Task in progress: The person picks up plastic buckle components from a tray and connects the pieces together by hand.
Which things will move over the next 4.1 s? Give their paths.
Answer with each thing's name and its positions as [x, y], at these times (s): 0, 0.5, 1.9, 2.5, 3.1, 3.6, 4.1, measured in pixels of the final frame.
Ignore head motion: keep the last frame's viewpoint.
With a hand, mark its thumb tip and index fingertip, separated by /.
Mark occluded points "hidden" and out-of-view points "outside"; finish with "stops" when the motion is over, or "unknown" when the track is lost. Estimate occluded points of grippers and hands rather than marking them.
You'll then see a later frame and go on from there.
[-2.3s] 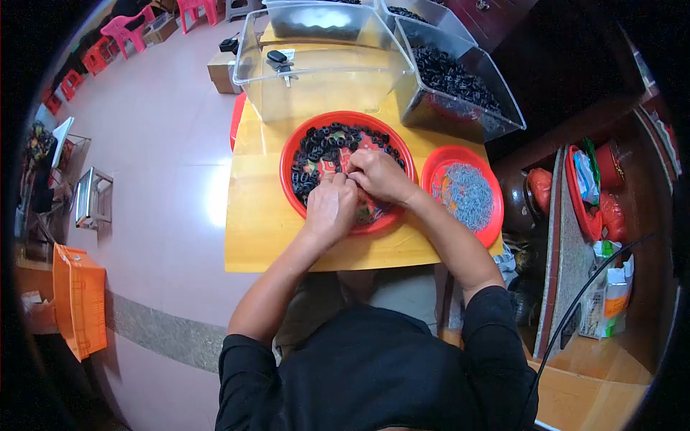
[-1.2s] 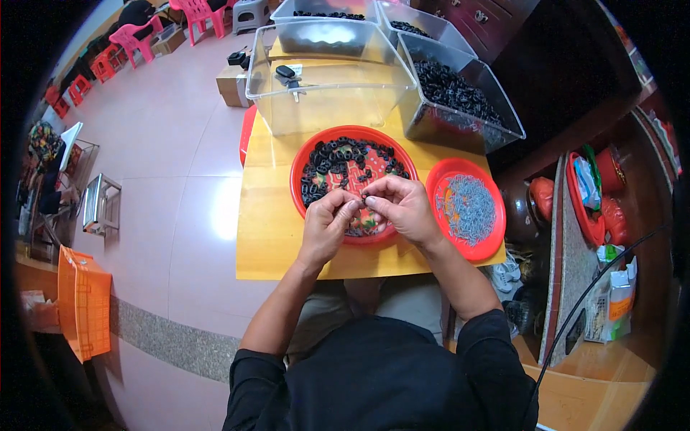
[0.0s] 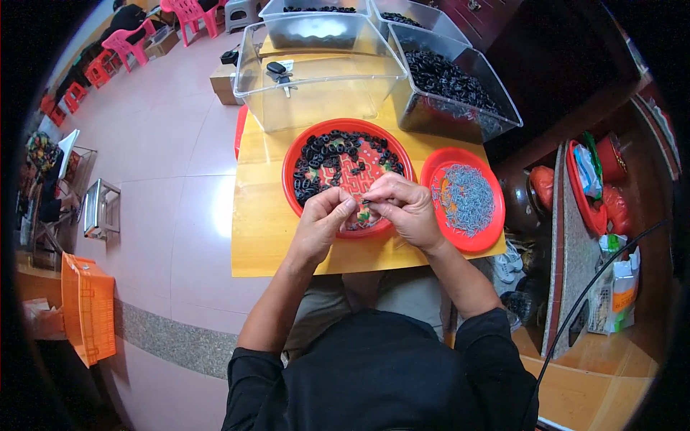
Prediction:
small black buckle insert: [364, 200] [370, 194] [392, 198] [378, 210] stops
black oval buckle frame: hidden hidden [364, 196] [363, 210] stops
left hand: [353, 198]/[356, 209] [359, 203]/[358, 212] [359, 200]/[359, 189] [357, 216]/[357, 205] unknown
right hand: [375, 205]/[368, 199] [375, 202]/[371, 194] [396, 200]/[393, 193] [380, 214]/[378, 206] [377, 219]/[377, 209] stops

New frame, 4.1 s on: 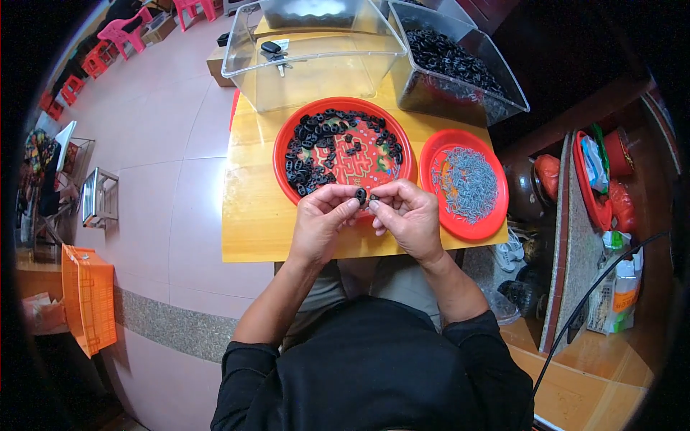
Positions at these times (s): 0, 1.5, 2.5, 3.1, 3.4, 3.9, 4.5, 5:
small black buckle insert: [373, 197] hidden [369, 217] hidden hidden hidden hidden hidden
black oval buckle frame: [360, 196] [363, 202] [368, 218] [471, 64] hidden hidden hidden hidden
left hand: [355, 200]/[356, 189] [358, 205]/[358, 197] [361, 219]/[363, 215] [295, 193]/[295, 189] [290, 193]/[291, 189] [350, 193]/[345, 191] [347, 172]/[344, 169] [357, 179]/[350, 174]

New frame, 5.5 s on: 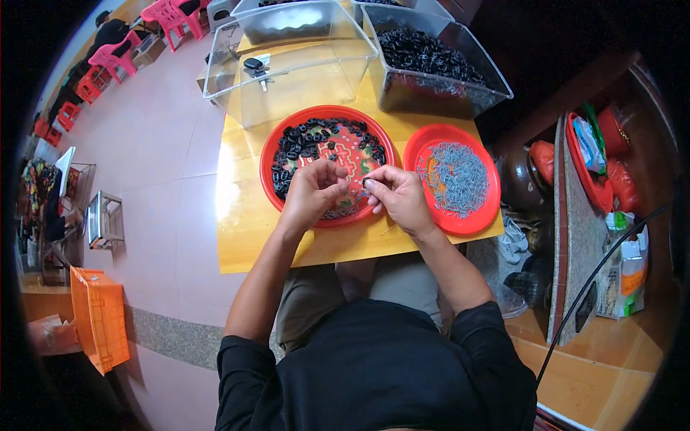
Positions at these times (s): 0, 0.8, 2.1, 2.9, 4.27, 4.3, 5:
small black buckle insert: [365, 182] [350, 181] hidden [377, 178] [352, 178] [351, 178] [338, 190]
left hand: [346, 182]/[344, 176] [341, 179]/[345, 184] [275, 159]/[275, 156] [304, 143]/[304, 139] [332, 196]/[332, 187] [332, 196]/[332, 188] [333, 205]/[332, 198]
right hand: [368, 183]/[364, 183] [355, 182]/[354, 185] [378, 177]/[377, 180] [379, 181]/[378, 185] [357, 180]/[354, 176] [357, 180]/[353, 176] [348, 191]/[342, 186]

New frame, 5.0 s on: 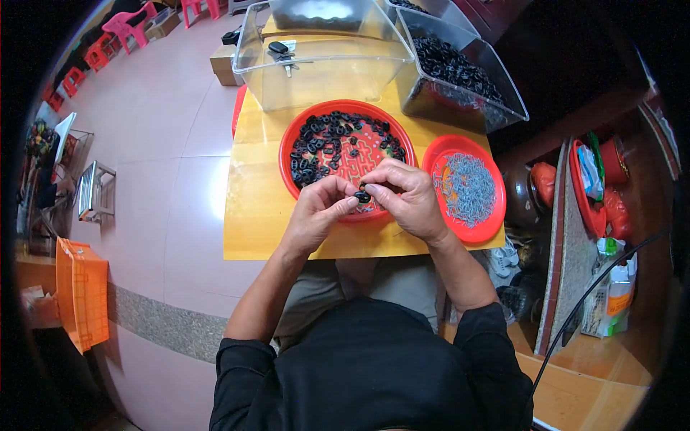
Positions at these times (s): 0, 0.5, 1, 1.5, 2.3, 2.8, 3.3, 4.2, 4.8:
small black buckle insert: [363, 185] [364, 191] [363, 200] [359, 211] hidden hidden hidden hidden hidden
black oval buckle frame: [362, 196] [362, 196] [362, 201] [358, 211] hidden hidden hidden hidden hidden
small black buckle insert: hidden hidden hidden hidden hidden [353, 140] [399, 165] [373, 178] [367, 186]
left hand: [357, 199]/[355, 193] [353, 194]/[354, 193] [353, 200]/[352, 198] [352, 207]/[352, 205] [300, 196]/[300, 195] [305, 194]/[304, 193] [371, 184]/[363, 180] [364, 186]/[366, 186] [358, 188]/[357, 192]
right hand: [373, 187]/[368, 182] [364, 207]/[363, 186] [363, 210]/[362, 192] [359, 216]/[360, 205] [369, 135]/[370, 133] [360, 150]/[363, 145] [405, 165]/[400, 162] [379, 182]/[380, 183] [371, 190]/[372, 193]

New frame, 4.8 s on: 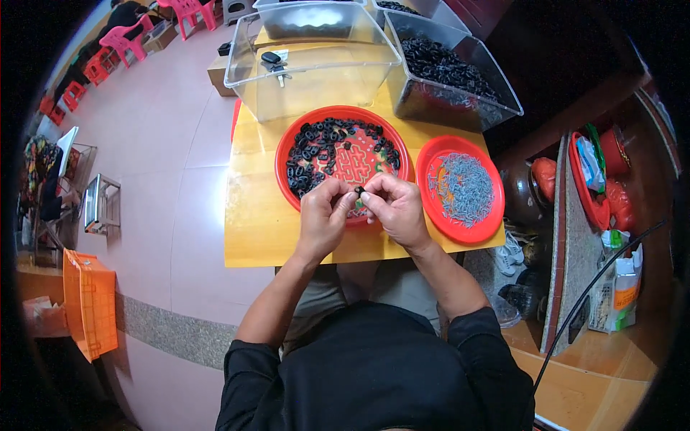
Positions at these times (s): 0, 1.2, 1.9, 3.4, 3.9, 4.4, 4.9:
small black buckle insert: [359, 191] [378, 179] [389, 174] [354, 202] [353, 206] [355, 210] [355, 216]
black oval buckle frame: hidden hidden [349, 161] [356, 214] stops
left hand: [351, 193]/[350, 197] [324, 147]/[320, 145] [343, 159]/[344, 160] [348, 215]/[348, 214] [346, 210]/[347, 211] [348, 211]/[345, 212] [349, 214]/[344, 216]
right hand: [362, 195]/[364, 198] [381, 179]/[380, 181] [392, 176]/[392, 175] [365, 202]/[360, 198] [361, 208]/[354, 197] [360, 221]/[354, 199] [358, 225]/[355, 206]

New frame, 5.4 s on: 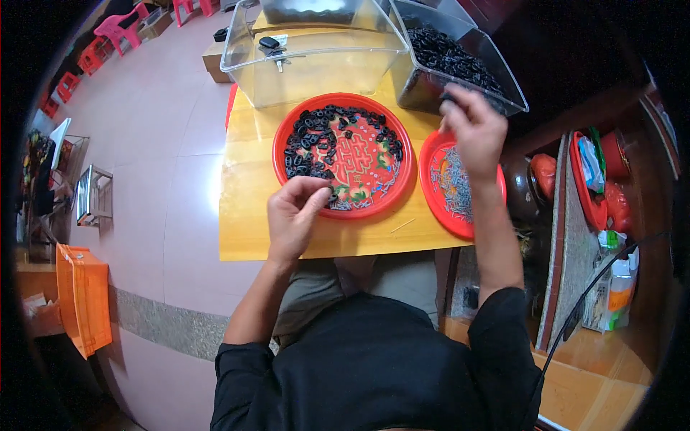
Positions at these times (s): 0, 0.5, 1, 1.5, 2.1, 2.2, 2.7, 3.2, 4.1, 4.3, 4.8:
small black buckle insert: hidden hidden hidden [409, 158] [380, 165] [376, 166] [373, 171] [373, 178] [380, 169] stops
left hand: [326, 190]/[327, 186] [305, 186]/[304, 186] [326, 188]/[324, 186] [378, 179]/[371, 174] [370, 166]/[369, 171] [368, 167]/[366, 171] [368, 173]/[365, 171] [360, 165]/[358, 172] [370, 170]/[369, 176] [370, 173]/[368, 177] [347, 168]/[350, 168]
right hand: [442, 108]/[443, 92] [367, 131]/[365, 125] [359, 135]/[364, 133] [415, 165]/[412, 160] [387, 170]/[381, 165] [382, 169]/[376, 168] [375, 170]/[374, 174] [382, 176]/[378, 172] [382, 173]/[381, 169] [381, 175]/[380, 171] [385, 172]/[384, 167]

